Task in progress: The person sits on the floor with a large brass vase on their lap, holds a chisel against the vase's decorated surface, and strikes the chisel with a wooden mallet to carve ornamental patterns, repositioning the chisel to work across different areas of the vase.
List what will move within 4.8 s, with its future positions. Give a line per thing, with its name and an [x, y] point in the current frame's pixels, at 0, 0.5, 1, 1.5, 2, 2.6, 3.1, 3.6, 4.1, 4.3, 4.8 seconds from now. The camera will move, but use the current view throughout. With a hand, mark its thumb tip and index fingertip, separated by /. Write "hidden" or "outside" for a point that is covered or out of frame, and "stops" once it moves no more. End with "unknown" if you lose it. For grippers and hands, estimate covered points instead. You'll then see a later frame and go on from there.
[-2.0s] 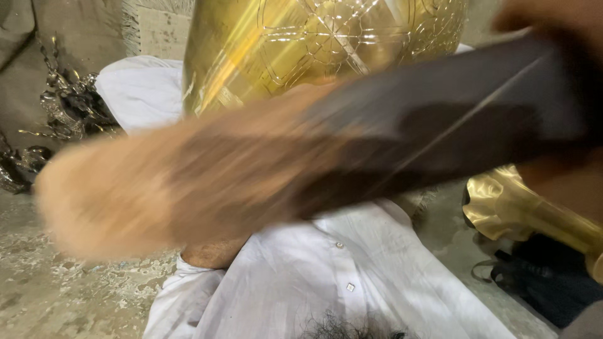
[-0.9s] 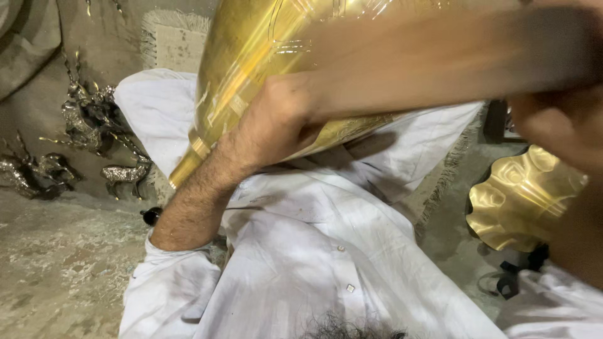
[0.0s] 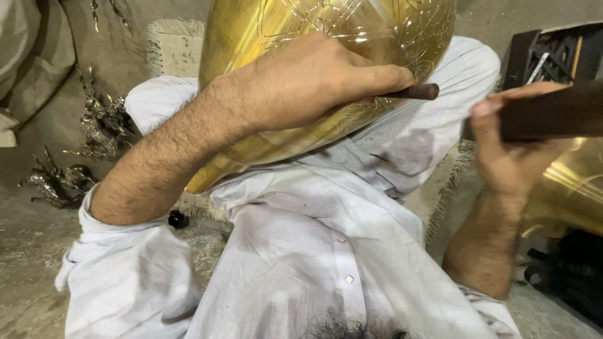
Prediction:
wooden mallet: [551, 113] [489, 137] [449, 139] [443, 86] outside outside [499, 2] [418, 24] outside [468, 15] outside
metal chisel: [400, 92] [402, 111] [392, 124] [326, 44] [348, 50] [356, 53] [351, 64] [326, 63] [304, 63] [331, 25] [322, 33]
left hand: [368, 91]/[413, 72] [378, 101]/[402, 99] [372, 110]/[400, 120] [337, 75]/[339, 26] [342, 81]/[336, 41] [351, 80]/[354, 42] [355, 82]/[360, 45] [338, 94]/[335, 76] [326, 78]/[310, 51] [335, 58]/[323, 9] [334, 60]/[312, 19]
right hand: [473, 106]/[504, 94] [436, 124]/[462, 123] [417, 133]/[441, 129] [417, 119]/[439, 107] [533, 41]/[554, 5] [550, 10]/outside [568, 10]/outside outside [517, 21]/outside [510, 50]/[537, 3] outside

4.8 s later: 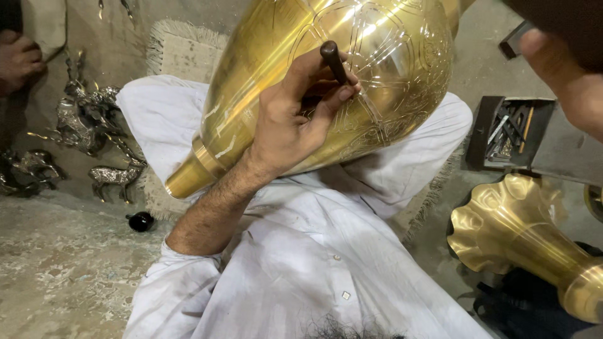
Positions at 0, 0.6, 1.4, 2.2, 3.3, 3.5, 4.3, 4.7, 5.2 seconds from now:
wooden mallet: [565, 24] [427, 33] [375, 51] [310, 43] [446, 7] [442, 17] [424, 31] [540, 42] [455, 75]
metal chisel: [337, 68] [337, 91] [344, 96] [339, 93] [361, 79] [362, 77] [382, 81] [400, 85] [386, 97]
left hand: [343, 92]/[332, 54] [348, 98]/[343, 68] [348, 103]/[337, 87] [352, 106]/[342, 91] [366, 100]/[362, 75] [366, 99]/[361, 74] [371, 98]/[386, 60] [377, 106]/[401, 74] [379, 111]/[412, 86]
right hand: [515, 39]/[514, 38] [551, 52]/[552, 25] [480, 34]/outside [461, 33]/[429, 6] [494, 40]/outside [498, 42]/[490, 13] [498, 50]/[509, 19] [501, 85]/[527, 53] [486, 99]/[516, 79]

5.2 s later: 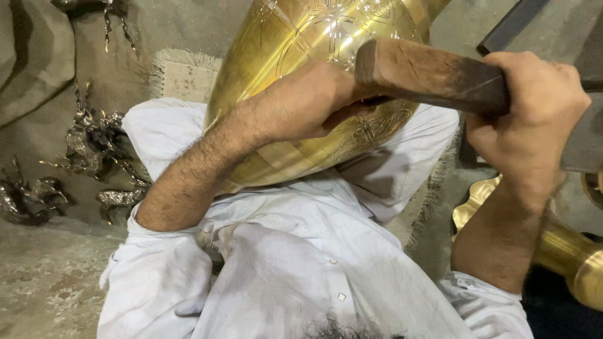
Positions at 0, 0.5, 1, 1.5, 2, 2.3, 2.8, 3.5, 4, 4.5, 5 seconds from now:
wooden mallet: [435, 77] [452, 82] [484, 68] [383, 70] [406, 55] [391, 68] [371, 106] [447, 82] [444, 107] [430, 131] [443, 161]
metal chisel: [372, 101] [360, 103] [348, 98] [321, 112] [323, 107] [321, 112] [337, 109] [362, 104] [370, 113] [383, 123] [383, 137]
left hand: [367, 115]/[394, 89] [359, 114]/[380, 81] [340, 118]/[344, 86] [325, 128]/[318, 114] [332, 120]/[318, 99] [331, 124]/[312, 106] [326, 133]/[326, 116] [349, 122]/[359, 102] [354, 125]/[384, 99] [361, 127]/[393, 115] [359, 128]/[382, 127]
right hand: [467, 97]/[490, 75] [471, 97]/[497, 70] [501, 104]/[504, 69] [485, 97]/[469, 59] [480, 79]/[484, 70] [478, 90]/[483, 80] [469, 102]/[479, 85] [459, 105]/[472, 87] [462, 107]/[477, 102] [432, 132]/[458, 128] [422, 143]/[441, 143]

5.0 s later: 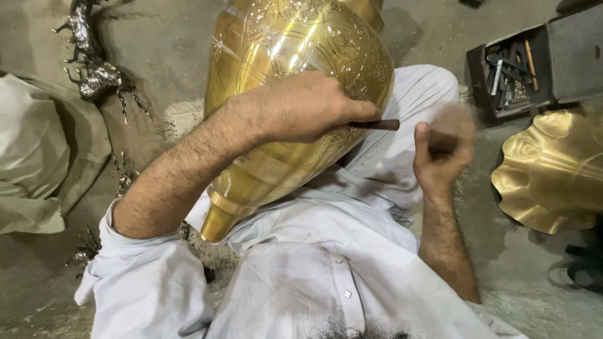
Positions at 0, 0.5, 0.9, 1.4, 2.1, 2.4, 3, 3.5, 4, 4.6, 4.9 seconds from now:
wooden mallet: [450, 130] [486, 168] [415, 176] [424, 127] [496, 166] [425, 138] [536, 49] [410, 54] [346, 21] [320, 57] [344, 72]
metal chisel: [372, 125] [371, 142] [367, 154] [375, 133] [378, 141] [377, 129] [346, 102] [306, 129] [290, 111] [306, 112] hidden
left hand: [345, 124]/[369, 116] [352, 135]/[371, 136] [343, 143]/[369, 150] [358, 136]/[375, 133] [359, 131]/[382, 135] [355, 128]/[376, 120] [335, 122]/[349, 88] [319, 128]/[303, 106] [309, 120]/[288, 101] [317, 122]/[307, 108] [317, 123]/[302, 106]
right hand: [422, 118]/[442, 112] [412, 131]/[438, 128] [393, 141]/[415, 139] [371, 145]/[387, 130] [408, 145]/[425, 143] [415, 142]/[435, 129] [464, 93]/[489, 61] [493, 63]/[478, 29] [411, 49]/outside [431, 28]/[393, 4] [439, 41]/[401, 7]

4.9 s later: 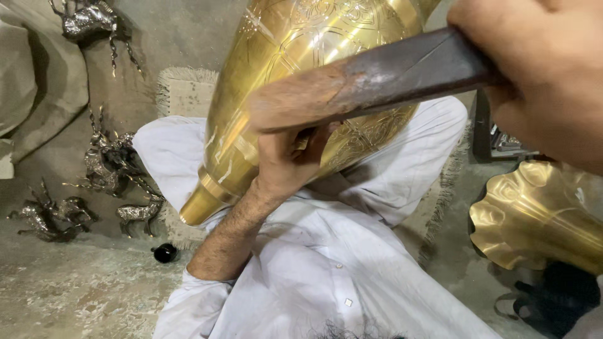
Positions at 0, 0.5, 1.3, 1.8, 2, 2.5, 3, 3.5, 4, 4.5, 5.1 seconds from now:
wooden mallet: [377, 83] [367, 75] [477, 69] [426, 90] [428, 95] [513, 152] [540, 105] [394, 105] [327, 150] [427, 110] [429, 125]
metal chisel: hidden hidden [367, 102] [365, 106] [413, 133] [405, 139] [380, 119] [310, 142] hidden hidden [392, 131]
left hand: [330, 126]/[321, 105] [330, 129]/[323, 111] [352, 124]/[370, 92] [358, 128]/[372, 96] [367, 135]/[407, 119] [375, 131]/[408, 130] [355, 135]/[382, 106] [334, 140]/[319, 119] [317, 146]/[311, 132] [332, 137]/[344, 117] [354, 129]/[392, 123]
right hand: [479, 76]/[455, 33] [488, 78]/[459, 30] [503, 90]/[520, 55] [451, 121]/[463, 101] [438, 125]/[455, 107] [448, 146]/[473, 139] [488, 133]/[518, 104] [516, 117]/[504, 83] [451, 96]/[436, 73] [484, 112]/[485, 78] [408, 156]/[425, 143]

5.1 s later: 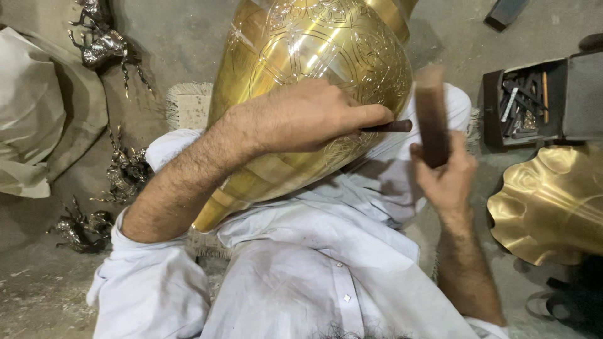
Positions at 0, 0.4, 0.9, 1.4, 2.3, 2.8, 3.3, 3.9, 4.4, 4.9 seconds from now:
wooden mallet: [432, 118] [493, 141] [493, 192] [400, 144] [408, 209] [444, 228] [480, 193] [464, 111] [406, 141] [509, 137]
metal chisel: [386, 127] [387, 136] [388, 153] [398, 158] [372, 176] [375, 178] [389, 152] [355, 103] [379, 127] [377, 126]
left hand: [348, 128]/[386, 118] [352, 131]/[390, 126] [365, 143]/[386, 146] [369, 141]/[389, 144] [354, 165]/[383, 180] [361, 160]/[381, 176] [365, 134]/[387, 142] [339, 116]/[362, 89] [348, 131]/[382, 117] [348, 132]/[384, 118]
right hand: [414, 151]/[430, 136] [417, 149]/[437, 145] [417, 159]/[432, 161] [376, 171]/[390, 165] [387, 180]/[413, 174] [391, 180]/[414, 177] [408, 172]/[426, 169] [455, 153]/[484, 140] [389, 164]/[406, 154] [456, 144]/[481, 132]

